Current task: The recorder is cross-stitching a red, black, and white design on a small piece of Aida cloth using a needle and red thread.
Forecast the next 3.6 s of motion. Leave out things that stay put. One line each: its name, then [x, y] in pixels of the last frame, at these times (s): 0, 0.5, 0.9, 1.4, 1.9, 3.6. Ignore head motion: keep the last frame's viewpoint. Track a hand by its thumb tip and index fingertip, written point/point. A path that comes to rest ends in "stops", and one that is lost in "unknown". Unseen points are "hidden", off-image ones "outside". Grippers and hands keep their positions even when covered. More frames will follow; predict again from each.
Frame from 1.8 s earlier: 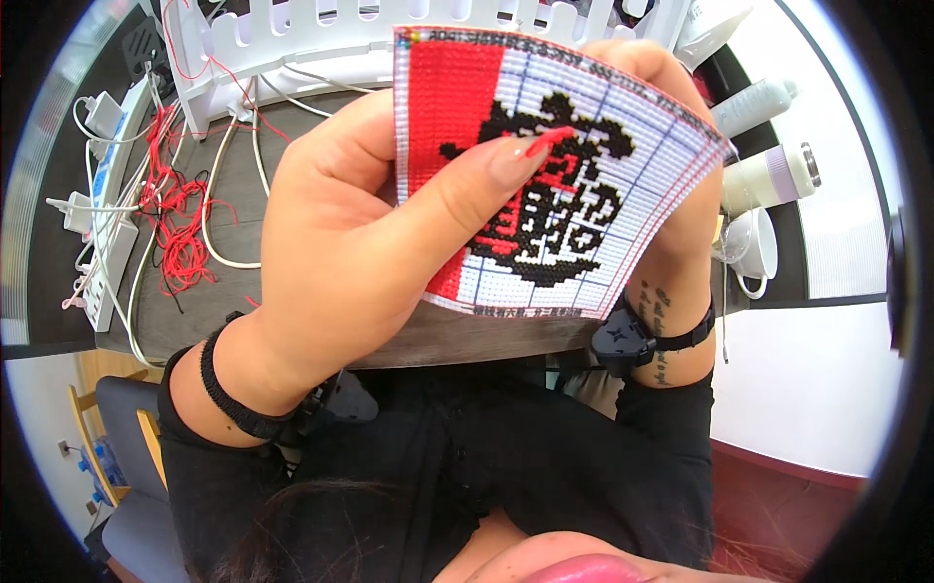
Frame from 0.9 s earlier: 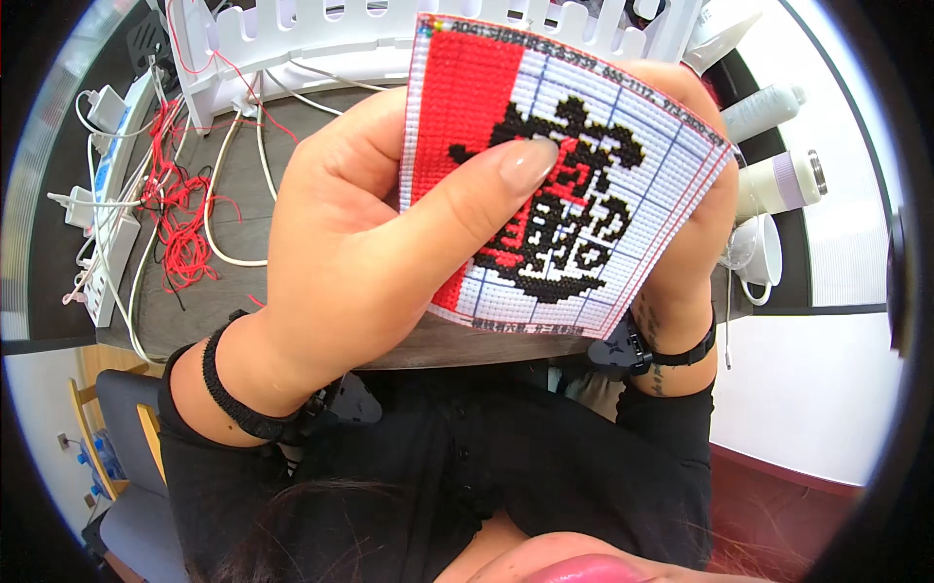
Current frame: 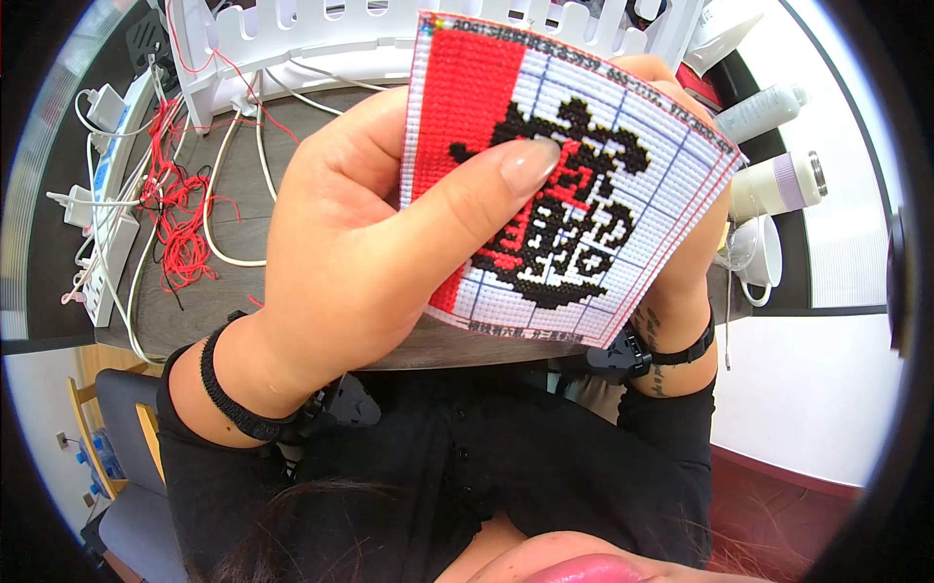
cross-stitch Aida cloth with red and black design: [549, 181] [551, 186] [551, 186] [545, 184] [538, 188] [548, 202]
right hand: [617, 131]/[595, 94] [649, 144]/[605, 96] [634, 139]/[604, 107] [614, 133]/[602, 108] [600, 149]/[604, 116] [606, 167]/[609, 124]

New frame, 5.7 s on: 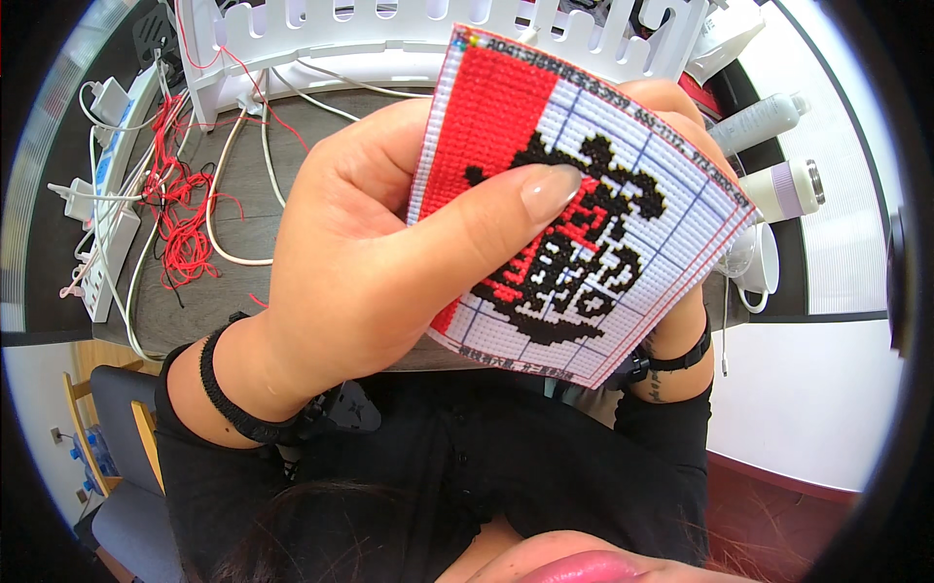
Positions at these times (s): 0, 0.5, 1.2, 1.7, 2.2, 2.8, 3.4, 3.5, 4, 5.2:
cross-stitch Aida cloth with red and black design: [565, 208] [570, 212] [567, 208] [569, 204] [550, 187] [553, 193] [546, 184] [545, 184] [541, 182] [583, 201]
sewing needle with red thread: hidden hidden hidden hidden hidden [631, 255] [598, 192] [590, 186] [584, 159] [598, 239]
left hand: [551, 189]/[565, 147] [558, 195]/[571, 151] [556, 190]/[563, 146] [550, 184]/[566, 146] [545, 180]/[550, 135] [540, 189]/[539, 149] [540, 192]/[537, 142] [541, 193]/[538, 141] [536, 190]/[541, 137] [559, 218]/[565, 154]
right hand: [594, 172]/[598, 119] [590, 162]/[589, 120] [605, 186]/[613, 124] [646, 180]/[614, 125] [709, 172]/[728, 124] [659, 339]/[682, 333] [634, 192]/[641, 185] [630, 182]/[635, 171] [614, 157]/[622, 150] [630, 184]/[606, 123]

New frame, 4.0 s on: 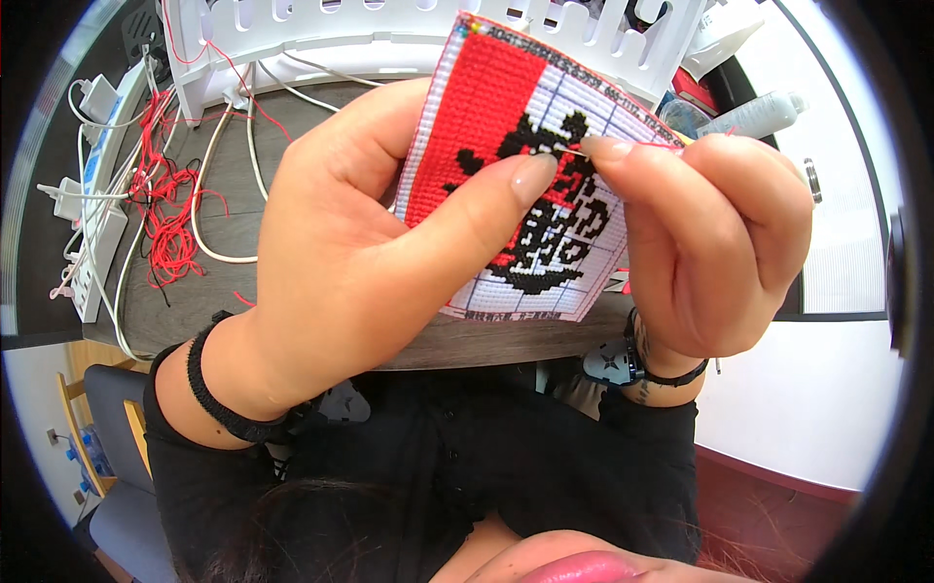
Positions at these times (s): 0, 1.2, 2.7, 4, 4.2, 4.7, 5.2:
cross-stitch Aida cloth with red and black design: [528, 176] [573, 197] [561, 189] [553, 193] [551, 194] [545, 197] [557, 210]
sewing needle with red thread: [575, 152] [590, 237] hidden hidden hidden hidden hidden
left hand: [524, 184]/[529, 129] [548, 214]/[555, 147] [536, 188]/[553, 137] unknown
right hand: [607, 150]/[616, 141] [624, 179]/[599, 114] [669, 136]/[612, 81] [627, 157]/[592, 91] [609, 158]/[592, 99] [606, 151]/[593, 103] [583, 165]/[586, 115]

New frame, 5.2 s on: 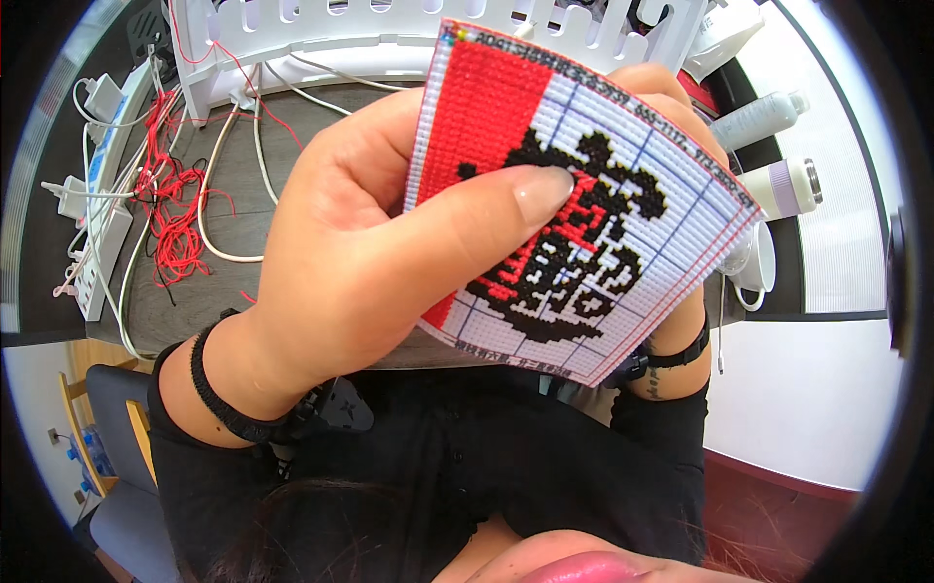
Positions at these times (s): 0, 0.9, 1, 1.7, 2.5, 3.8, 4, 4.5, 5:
cross-stitch Aida cloth with red and black design: [560, 207] [545, 205] [544, 205] [566, 191] [541, 203] [528, 175] stops
sewing needle with red thread: hidden hidden hidden hidden [620, 179] [575, 153] [576, 154] [575, 155] [559, 155]
left hand: [528, 180]/[558, 135] [520, 176]/[545, 129] [519, 178]/[545, 130] [548, 195]/[562, 138] [541, 203]/[545, 159] [530, 189]/[538, 136] [533, 190]/[540, 142] [530, 186]/[538, 139] [507, 183]/[510, 136]
right hand: [585, 165]/[588, 116] [579, 170]/[593, 122] [578, 172]/[593, 124] [651, 172]/[612, 74] [638, 173]/[648, 176] [608, 168]/[610, 154] [610, 162]/[617, 144] [612, 168]/[635, 150] [613, 168]/[606, 155]

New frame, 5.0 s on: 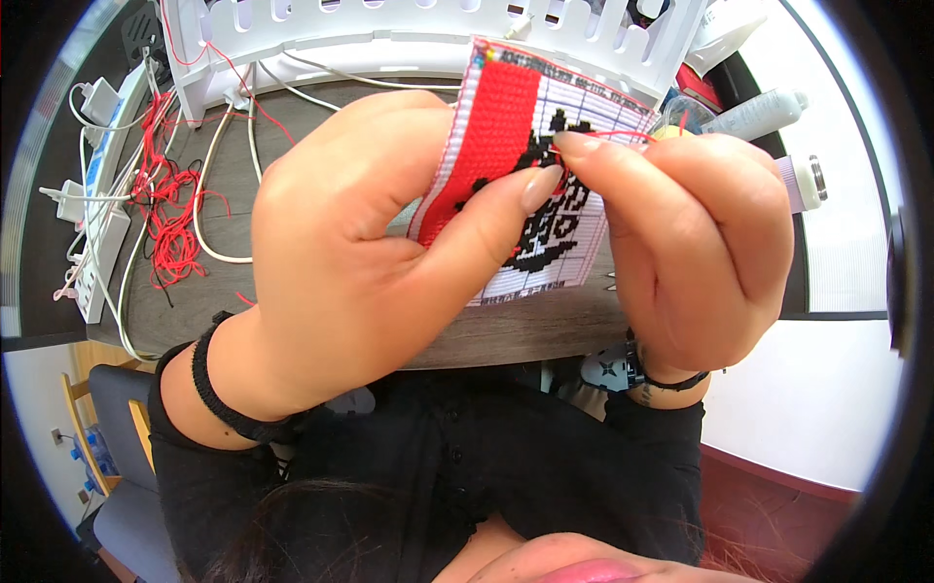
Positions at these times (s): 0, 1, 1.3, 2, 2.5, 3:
cross-stitch Aida cloth with red and black design: [528, 175] [581, 212] [575, 207] [564, 199] stops
sewing needle with red thread: [559, 153] [621, 212] [593, 193] hidden hidden hidden
left hand: [504, 183]/[507, 133] [559, 216]/[569, 159] [553, 207]/[559, 165] [535, 205]/[551, 142] [536, 200]/[553, 134] [540, 202]/[553, 133]
right hand: [615, 166]/[608, 153] [676, 137]/[629, 66] [629, 156]/[593, 103] [660, 68]/[626, 63] [633, 134]/[610, 92] [627, 160]/[609, 114]

